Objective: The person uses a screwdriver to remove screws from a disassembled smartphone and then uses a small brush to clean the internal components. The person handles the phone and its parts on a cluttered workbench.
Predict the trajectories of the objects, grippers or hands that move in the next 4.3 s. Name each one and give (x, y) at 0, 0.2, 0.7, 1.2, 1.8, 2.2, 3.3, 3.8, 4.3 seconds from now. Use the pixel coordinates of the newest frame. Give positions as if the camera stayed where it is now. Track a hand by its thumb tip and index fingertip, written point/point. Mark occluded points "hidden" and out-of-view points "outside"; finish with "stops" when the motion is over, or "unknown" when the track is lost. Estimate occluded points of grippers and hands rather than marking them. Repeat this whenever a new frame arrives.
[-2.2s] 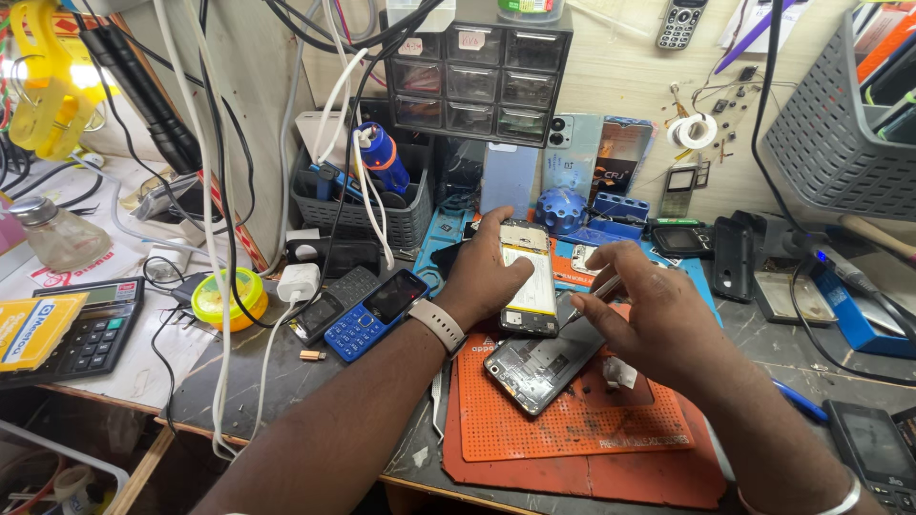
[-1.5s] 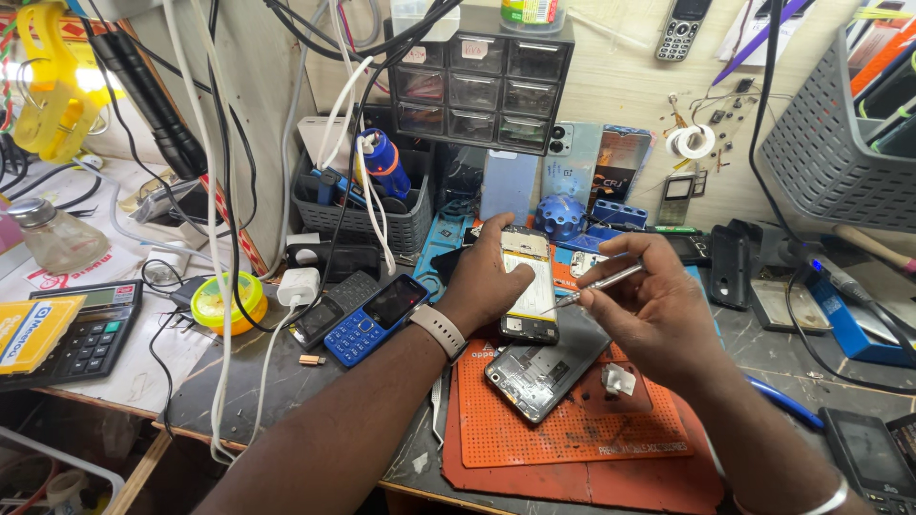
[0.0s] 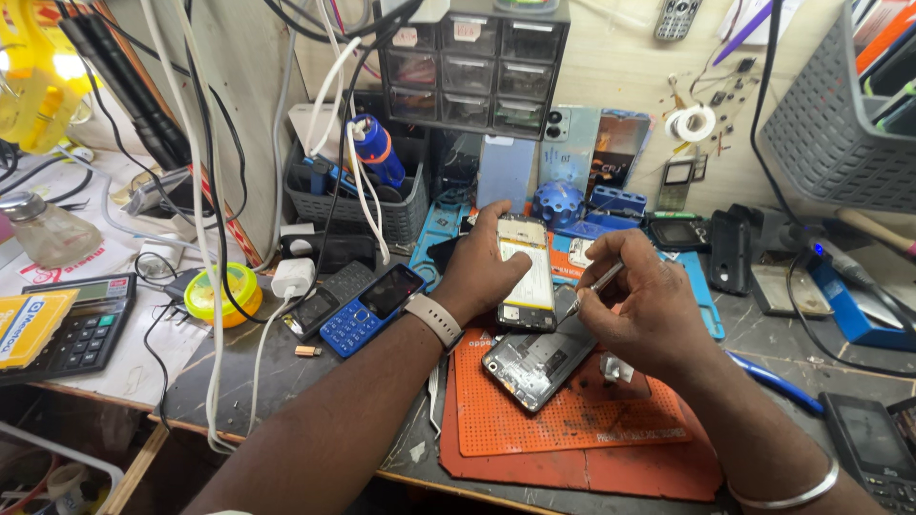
silver precision screwdriver: (594, 289) (596, 289) (589, 290) (588, 297) (595, 289) (570, 289) (551, 303) (561, 305) (554, 308)
right hand: (582, 296)/(594, 260) (589, 292)/(607, 253) (582, 296)/(595, 259) (578, 301)/(591, 263) (587, 295)/(604, 257) (562, 297)/(580, 270) (547, 317)/(553, 291) (535, 317)/(556, 291) (546, 331)/(556, 298)

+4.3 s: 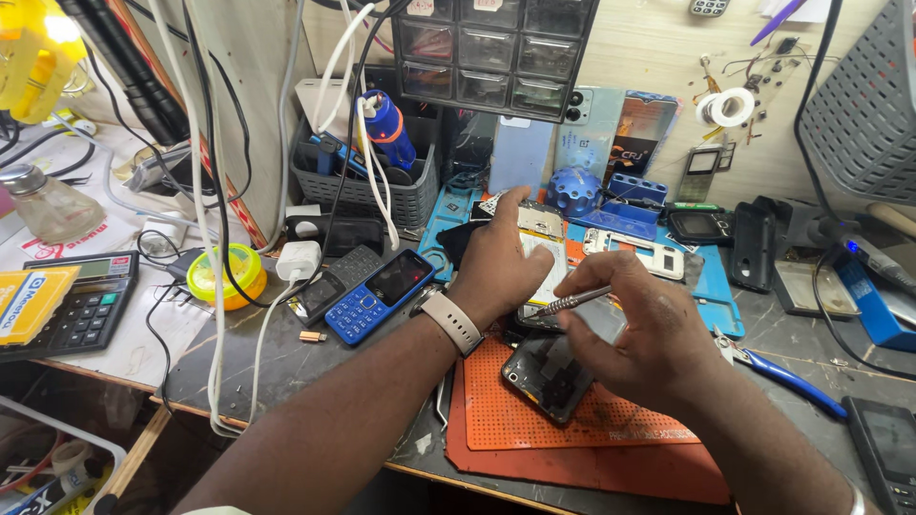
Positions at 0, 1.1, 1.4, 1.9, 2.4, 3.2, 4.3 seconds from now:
silver precision screwdriver: (572, 300) (573, 302) (571, 302) (578, 298) (588, 287) (584, 288) (579, 292)
right hand: (563, 324)/(576, 290) (574, 322)/(573, 287) (570, 323)/(567, 282) (552, 316)/(577, 281) (576, 307)/(594, 242) (571, 310)/(590, 248) (570, 312)/(583, 256)

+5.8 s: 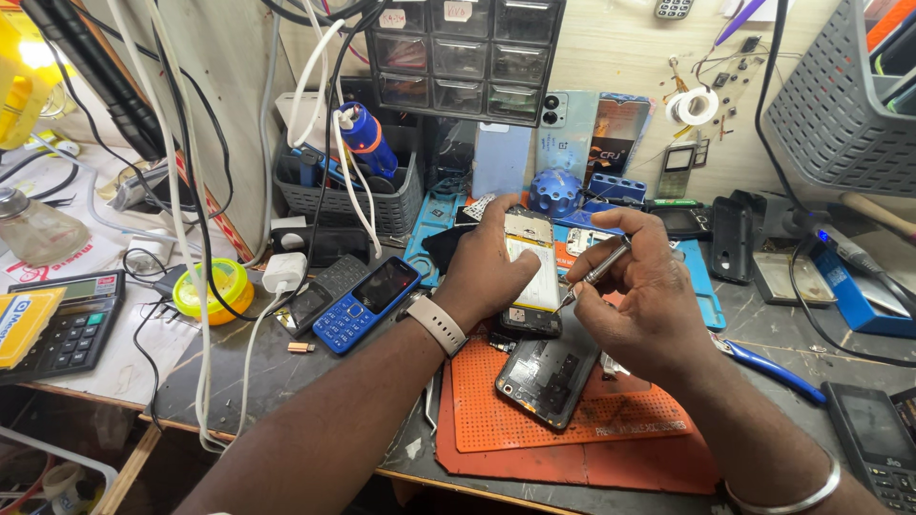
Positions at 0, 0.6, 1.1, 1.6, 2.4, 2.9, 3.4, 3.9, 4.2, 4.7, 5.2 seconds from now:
opened smartphone with exposed white battery: (531, 270) (525, 256) (527, 261) (526, 261) (524, 263) (521, 260) (527, 262) (530, 263) (536, 265) (526, 242) (514, 229)
silver precision screwdriver: (595, 272) (567, 296) (566, 305) (560, 308) (557, 313) (548, 322) (569, 306) (578, 304) (576, 306) (602, 283) (618, 273)
small black phone speaker cover: (531, 320) (530, 304) (528, 305) (527, 301) (524, 305) (520, 295) (529, 302) (537, 307) (537, 316) (534, 298) (546, 278)
left hand: (530, 256)/(511, 197) (522, 240)/(500, 185) (522, 244)/(501, 193) (523, 243)/(500, 195) (521, 250)/(500, 203) (522, 246)/(501, 207) (525, 246)/(503, 200) (526, 248)/(502, 196) (532, 250)/(520, 191) (519, 232)/(489, 166) (537, 232)/(552, 216)
right hand: (581, 293)/(599, 223) (547, 329)/(557, 299) (557, 324)/(558, 308) (549, 318)/(551, 305) (545, 319)/(547, 307) (555, 324)/(541, 297) (544, 319)/(553, 304) (559, 333)/(565, 301) (562, 342)/(572, 305) (563, 316)/(583, 284) (572, 283)/(574, 265)

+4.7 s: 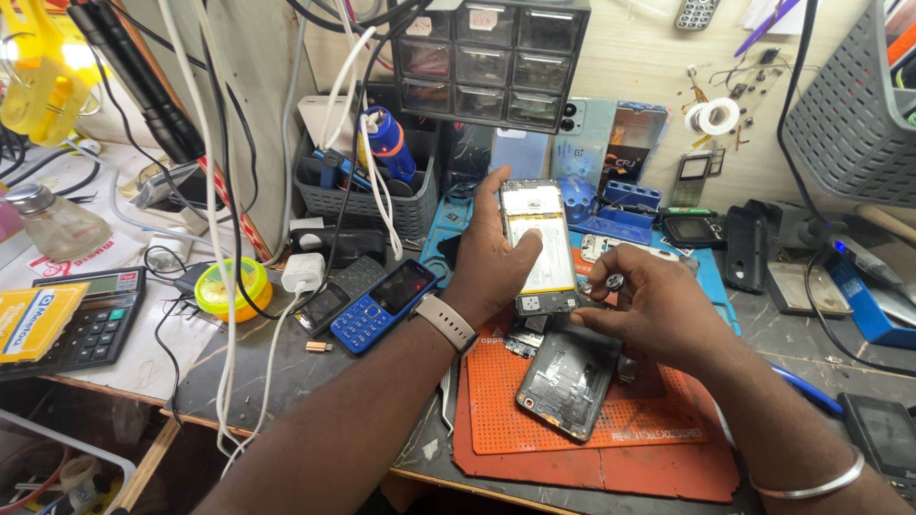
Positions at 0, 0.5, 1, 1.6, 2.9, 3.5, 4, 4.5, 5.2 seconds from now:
opened smartphone with exposed white battery: (540, 248) (529, 234) (530, 228) (535, 229) (507, 229) (512, 231) (510, 233) (501, 231) (500, 220)
silver precision screwdriver: (615, 289) (632, 279) (654, 312) (651, 313) (623, 292) (611, 313) (604, 329) (586, 337) (578, 340)
small black phone speaker cover: (547, 303) (559, 283) (572, 277) (576, 280) (535, 256) (540, 259) (538, 258) stops
left hand: (533, 238)/(505, 172) (552, 237)/(566, 222) (560, 244)/(563, 211) (567, 250)/(567, 211) (512, 212)/(535, 212) (518, 219)/(540, 215) (516, 223)/(537, 217) (506, 222)/(535, 218) (510, 215)/(546, 211)
right hand: (576, 321)/(596, 290) (585, 289)/(588, 271) (616, 266)/(606, 268) (610, 273)/(610, 275) (580, 295)/(579, 277) (575, 301)/(561, 275) (566, 302)/(552, 273) (567, 314)/(540, 284) (562, 323)/(539, 293)

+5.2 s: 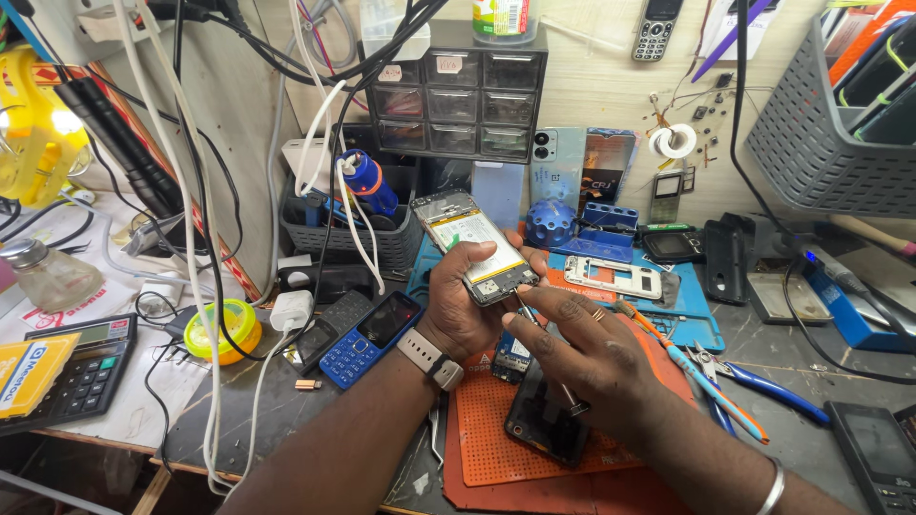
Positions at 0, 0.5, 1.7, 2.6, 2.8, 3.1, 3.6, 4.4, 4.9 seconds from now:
opened smartphone with exposed white battery: (474, 249) (472, 250) (503, 256) (491, 253) (499, 256) (497, 257) (486, 254) (491, 254) (507, 266)
silver precision screwdriver: (552, 362) (547, 357) (564, 351) (623, 315) (609, 313) (606, 312) (590, 329) (609, 302) (582, 320)
small black phone speaker cover: (502, 285) (505, 281) (520, 315) (554, 392) stops
left hand: (482, 244)/(517, 238) (489, 245)/(516, 239) (525, 275)/(546, 273) (517, 280)/(538, 249) (517, 289)/(545, 256) (515, 285)/(540, 255) (509, 266)/(534, 247) (512, 275)/(536, 252) (527, 286)/(550, 267)
right hand: (538, 346)/(512, 319) (534, 341)/(509, 311) (553, 320)/(541, 310) (587, 296)/(571, 285) (571, 309)/(577, 299) (567, 314)/(567, 303) (557, 316)/(542, 295) (569, 288)/(564, 268) (556, 311)/(557, 299)

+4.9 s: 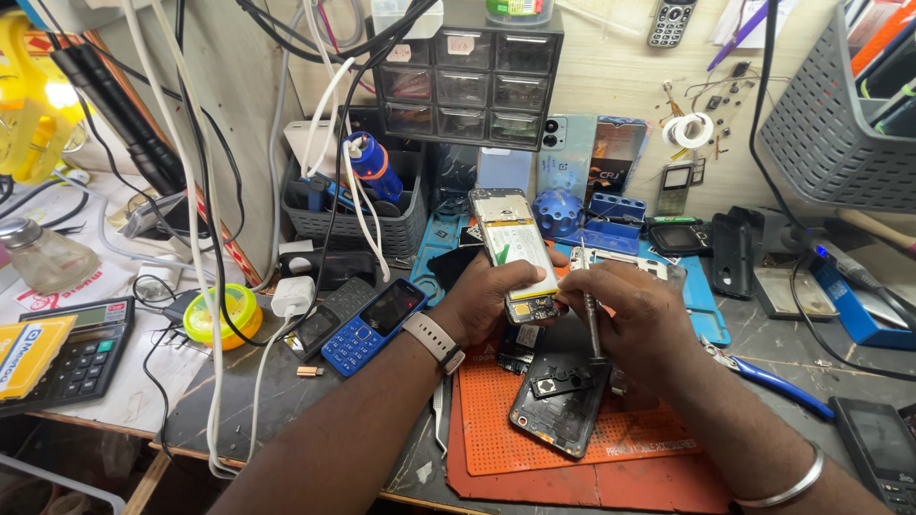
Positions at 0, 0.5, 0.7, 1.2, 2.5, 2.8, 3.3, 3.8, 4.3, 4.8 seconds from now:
silver precision screwdriver: (591, 312) (585, 331) (587, 330) (588, 329) (613, 310) (579, 335) (572, 352) (593, 340) (631, 285) (633, 293)
left hand: (535, 276)/(558, 256) (537, 246)/(565, 260) (539, 244)/(567, 263) (540, 244)/(566, 266) (525, 231)/(552, 247) (536, 233)/(557, 254) (543, 241)/(562, 262) (541, 238)/(562, 262) (544, 280)/(561, 252) (545, 286)/(548, 231)
right hand: (565, 302)/(566, 290) (563, 306)/(561, 294) (566, 308)/(568, 294) (566, 307)/(565, 297) (570, 295)/(576, 276) (550, 324)/(559, 298) (559, 333)/(553, 319) (565, 318)/(567, 303) (593, 264)/(594, 266) (588, 289)/(589, 279)

